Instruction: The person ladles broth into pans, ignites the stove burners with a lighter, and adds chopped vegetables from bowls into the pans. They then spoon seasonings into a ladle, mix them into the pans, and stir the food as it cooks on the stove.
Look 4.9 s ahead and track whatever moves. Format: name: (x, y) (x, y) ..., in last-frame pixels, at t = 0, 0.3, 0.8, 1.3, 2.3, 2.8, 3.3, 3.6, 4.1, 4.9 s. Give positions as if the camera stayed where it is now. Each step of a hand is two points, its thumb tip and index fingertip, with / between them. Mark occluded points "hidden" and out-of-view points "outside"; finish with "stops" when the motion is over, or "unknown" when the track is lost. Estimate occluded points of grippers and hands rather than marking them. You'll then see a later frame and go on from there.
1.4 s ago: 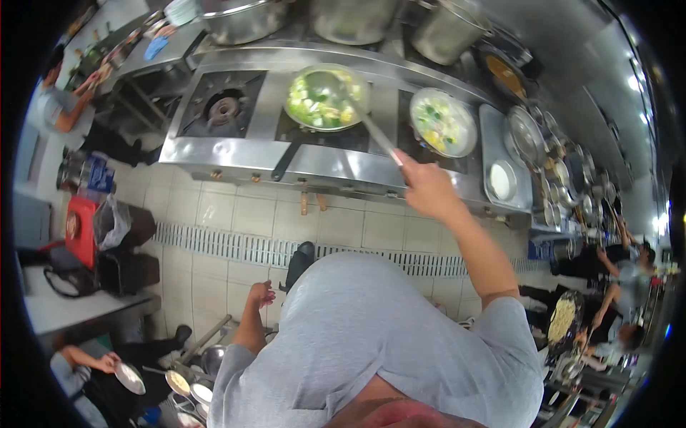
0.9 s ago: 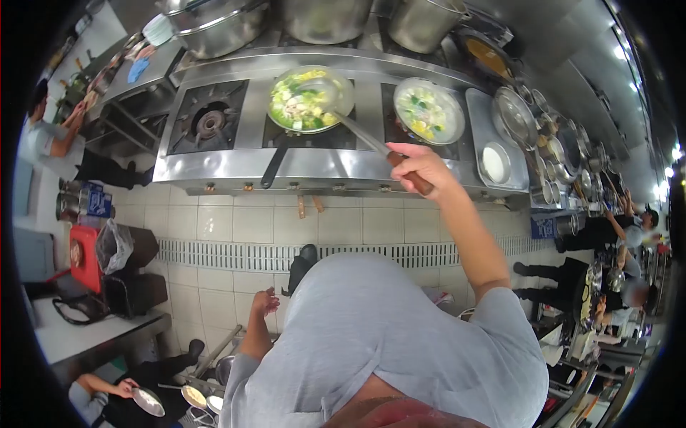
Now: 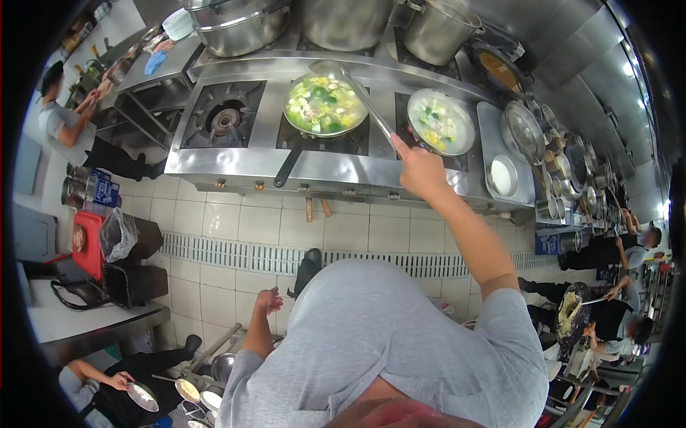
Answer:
long metal ladle with wooden handle: (368, 105) (363, 126) (385, 125) (393, 118) (471, 172) (491, 169) (494, 149) (477, 152) (488, 150) (486, 174)
small brass stove gas knob: (348, 192) (348, 192) (348, 192) (348, 192) (348, 192) (348, 192) (348, 192) (348, 192) (348, 192) (395, 196)
left hand: (276, 287)/(279, 294) (277, 290)/(279, 297) (278, 284)/(280, 291) (281, 278)/(283, 285) (286, 273)/(285, 280) (286, 278)/(286, 285) (305, 261)/(304, 261) (467, 268)/(476, 261) (558, 356)/(573, 337) (386, 194)/(387, 197)
right hand: (411, 168)/(396, 137) (395, 172)/(389, 146) (419, 169)/(411, 143) (424, 182)/(420, 146) (481, 214)/(480, 195) (501, 212)/(500, 191) (500, 210)/(505, 183) (486, 205)/(489, 182) (494, 209)/(498, 183) (487, 222)/(495, 200)

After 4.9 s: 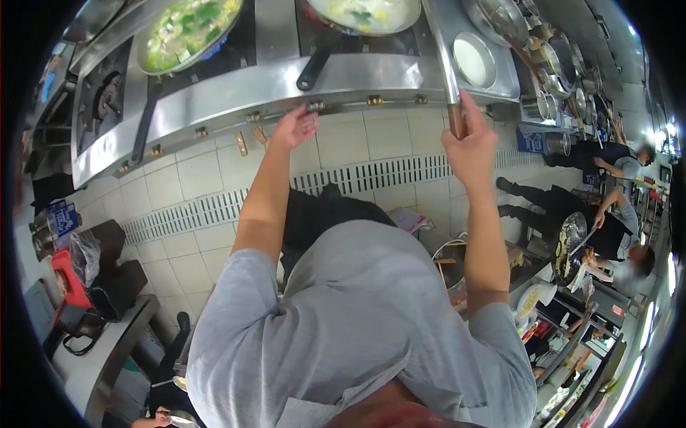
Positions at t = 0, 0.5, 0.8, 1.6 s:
left hand: (303, 105)/(308, 108) (320, 100)/(322, 105) stops

